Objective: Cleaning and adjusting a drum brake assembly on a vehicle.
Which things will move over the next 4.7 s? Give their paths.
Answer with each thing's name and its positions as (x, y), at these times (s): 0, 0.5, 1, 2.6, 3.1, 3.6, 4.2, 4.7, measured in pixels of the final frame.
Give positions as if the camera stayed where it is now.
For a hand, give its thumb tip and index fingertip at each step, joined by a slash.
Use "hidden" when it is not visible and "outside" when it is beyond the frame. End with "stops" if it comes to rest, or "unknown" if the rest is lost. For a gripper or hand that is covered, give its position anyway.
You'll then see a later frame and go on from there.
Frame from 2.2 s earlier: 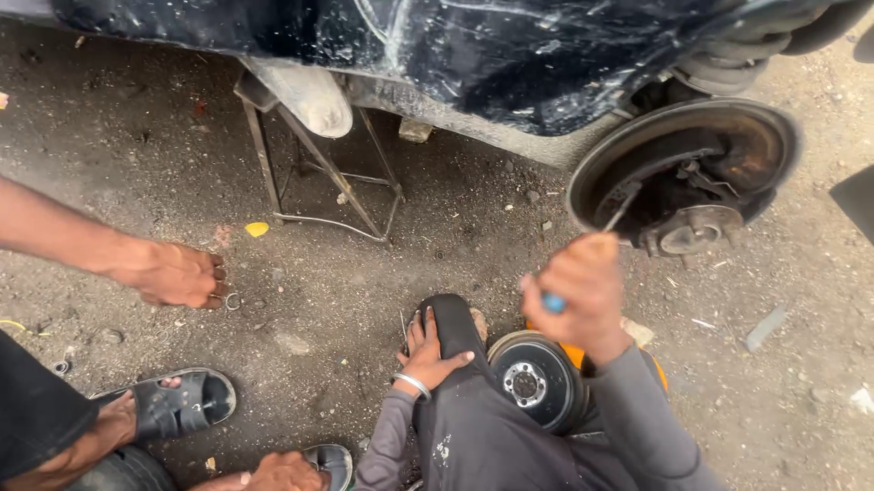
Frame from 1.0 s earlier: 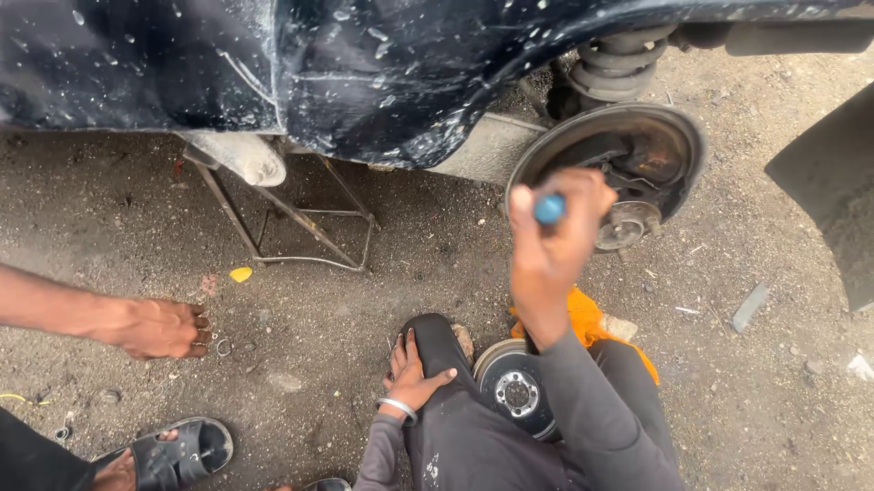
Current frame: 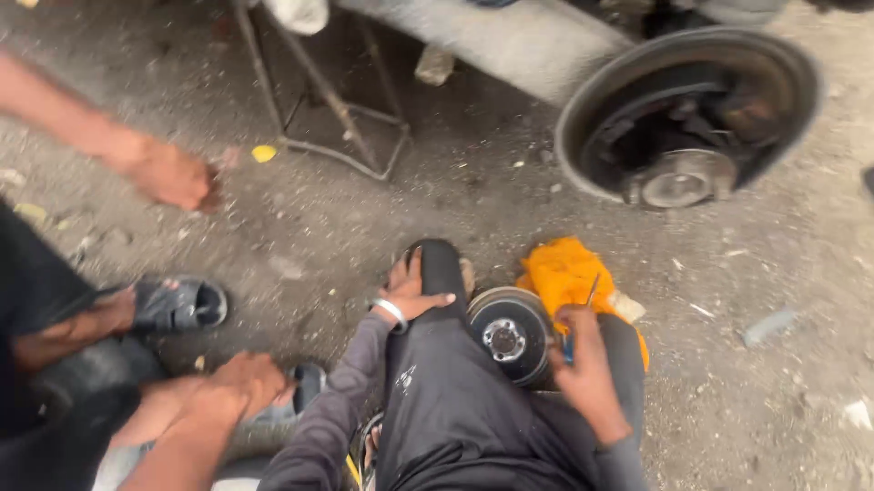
blue-handled screwdriver: (579, 321) (646, 337) (688, 244) hidden (731, 234) (670, 234) (688, 269) (729, 222)
left hand: (451, 305)/(412, 251) (449, 304)/(412, 249) (452, 309)/(418, 262) (291, 277)/(302, 275) (277, 278)/(304, 275) (438, 293)/(407, 259) (429, 279)/(402, 251) (433, 279)/(403, 255)
right hand: (546, 343)/(554, 327) (634, 359)/(640, 341) (684, 261)/(699, 248) unknown

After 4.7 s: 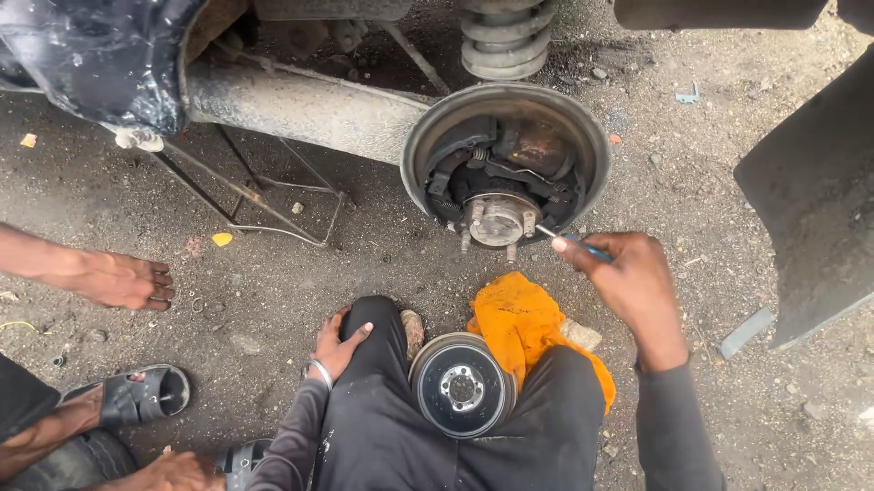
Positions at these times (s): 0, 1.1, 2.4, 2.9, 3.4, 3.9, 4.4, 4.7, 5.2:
blue-handled screwdriver: (574, 244) (428, 290) (551, 340) (740, 415) (706, 482) outside outside outside (607, 451)
orange cloth: (522, 322) (522, 322) (522, 322) (521, 453) outside outside outside outside (269, 335)
left hand: (369, 330)/(347, 310) (373, 332)/(354, 311) (364, 346)/(348, 330) (355, 463)/(341, 423) outside outside (459, 444)/(487, 450) (331, 353)/(380, 342) (482, 268)/(484, 254)
right hand: (557, 247)/(575, 256) (450, 298)/(449, 314) (538, 343)/(544, 343) (794, 405)/(789, 376) outside outside outside outside outside

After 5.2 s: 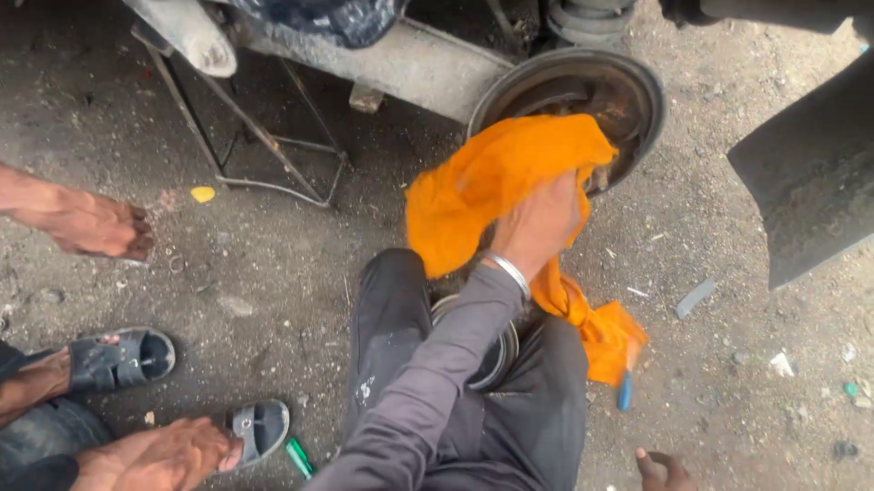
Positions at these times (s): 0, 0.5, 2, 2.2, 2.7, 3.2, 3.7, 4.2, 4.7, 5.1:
orange cloth: (505, 191) (546, 223) (586, 208) (591, 196) (575, 190) (588, 202) (583, 185) (583, 187) (569, 205) (556, 141)
left hand: (568, 196)/(566, 185) (603, 171)/(583, 153) (593, 166)/(598, 124) (607, 147)/(592, 129) (558, 145)/(542, 148) (606, 152)/(588, 136) (584, 151)/(574, 134) (560, 152)/(556, 139) (558, 165)/(557, 140) (543, 83)/(534, 49)
right hand: (639, 452)/(657, 454) (619, 432)/(628, 434) (615, 162)/(614, 142) (631, 152)/(618, 142) (608, 138)/(604, 115) (611, 163)/(612, 146) (608, 142)/(602, 132) (653, 163)/(614, 165) (633, 173)/(609, 150) (604, 118)/(585, 92)

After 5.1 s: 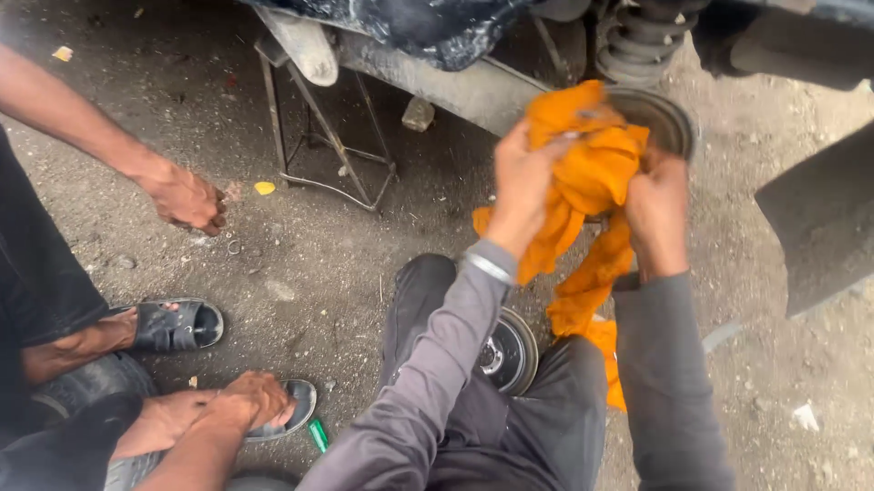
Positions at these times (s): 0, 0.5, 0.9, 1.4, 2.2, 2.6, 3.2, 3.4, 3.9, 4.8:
orange cloth: (580, 184) (606, 299) (560, 337) (464, 297) (546, 325) (585, 334) (521, 345) (542, 336) (537, 200) (564, 221)
left hand: (574, 136)/(569, 109) (544, 279)/(543, 235) (524, 294)/(532, 270) (456, 246)/(449, 175) (570, 357)/(581, 276) (470, 271)/(522, 267) (512, 305)/(525, 292) (535, 343)/(548, 328) (527, 203)/(525, 174) (572, 216)/(557, 176)
right hand: (623, 169)/(608, 146) (738, 324)/(720, 285) (592, 347)/(613, 317) (492, 371)/(524, 349) (596, 324)/(595, 293) (627, 324)/(622, 303) (554, 327)/(544, 303) (564, 308)/(557, 298) (615, 173)/(602, 148) (593, 179)/(606, 178)

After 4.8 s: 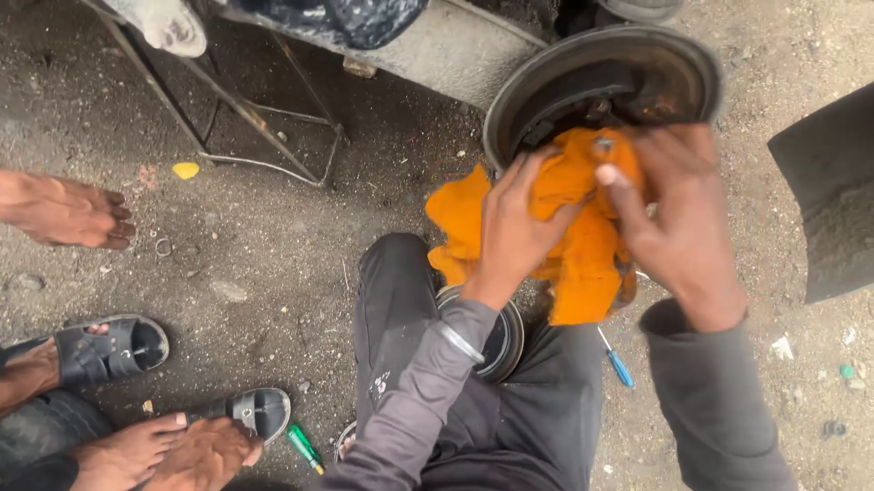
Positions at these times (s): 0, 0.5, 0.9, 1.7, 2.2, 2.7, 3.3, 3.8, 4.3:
orange cloth: (574, 218) (590, 238) (599, 233) (517, 317) (515, 328) (635, 300) (555, 244) (555, 227) (479, 225)
left hand: (583, 204)/(561, 151) (631, 204)/(599, 150) (623, 205)/(592, 156) (523, 297)/(493, 304) (490, 306)/(484, 298) (501, 295)/(491, 259) (489, 331)/(482, 324) (532, 300)/(525, 275) (569, 233)/(537, 191)
right hand: (619, 162)/(635, 155) (672, 179)/(655, 174) (639, 154)/(647, 170) (513, 378)/(516, 358) (581, 347)/(576, 332) (801, 338)/(782, 288) (579, 203)/(597, 170) (602, 226)/(607, 220) (556, 184)/(555, 158)

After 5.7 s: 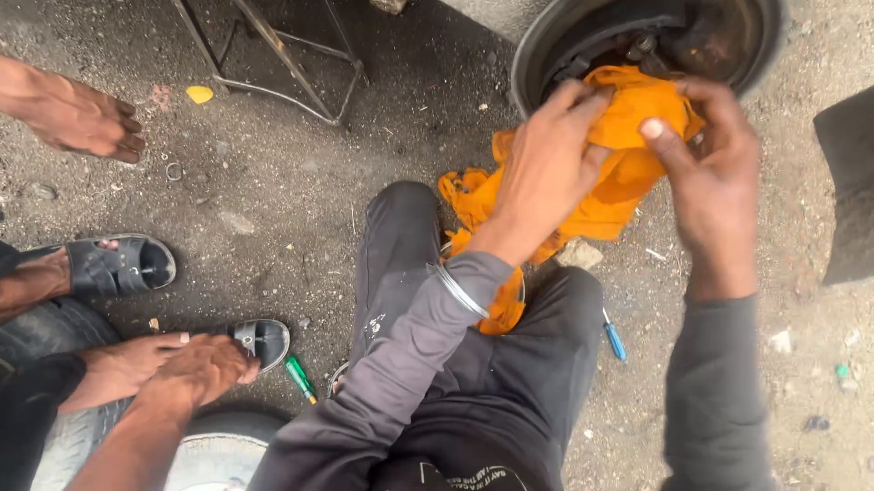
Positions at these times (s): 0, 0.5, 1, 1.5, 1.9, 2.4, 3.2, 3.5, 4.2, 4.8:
orange cloth: (601, 177) (599, 185) (630, 174) (661, 181) (654, 159) (611, 190) (633, 203) (620, 181) (622, 187) (661, 176)
left hand: (598, 143)/(610, 91) (571, 146)/(587, 122) (618, 125)/(635, 94) (616, 149)/(648, 115) (660, 159)/(647, 104) (643, 148)/(613, 131) (667, 161)/(628, 150) (650, 147)/(595, 139) (648, 150)/(606, 138) (640, 163)/(629, 140)
right hand: (631, 133)/(655, 94) (678, 203)/(638, 184) (675, 167)/(669, 164) (801, 206)/(781, 201) (721, 191)/(683, 174) (719, 151)/(677, 133) (737, 154)/(683, 112) (718, 135)/(659, 108) (701, 143)/(676, 115) (729, 141)/(742, 112)

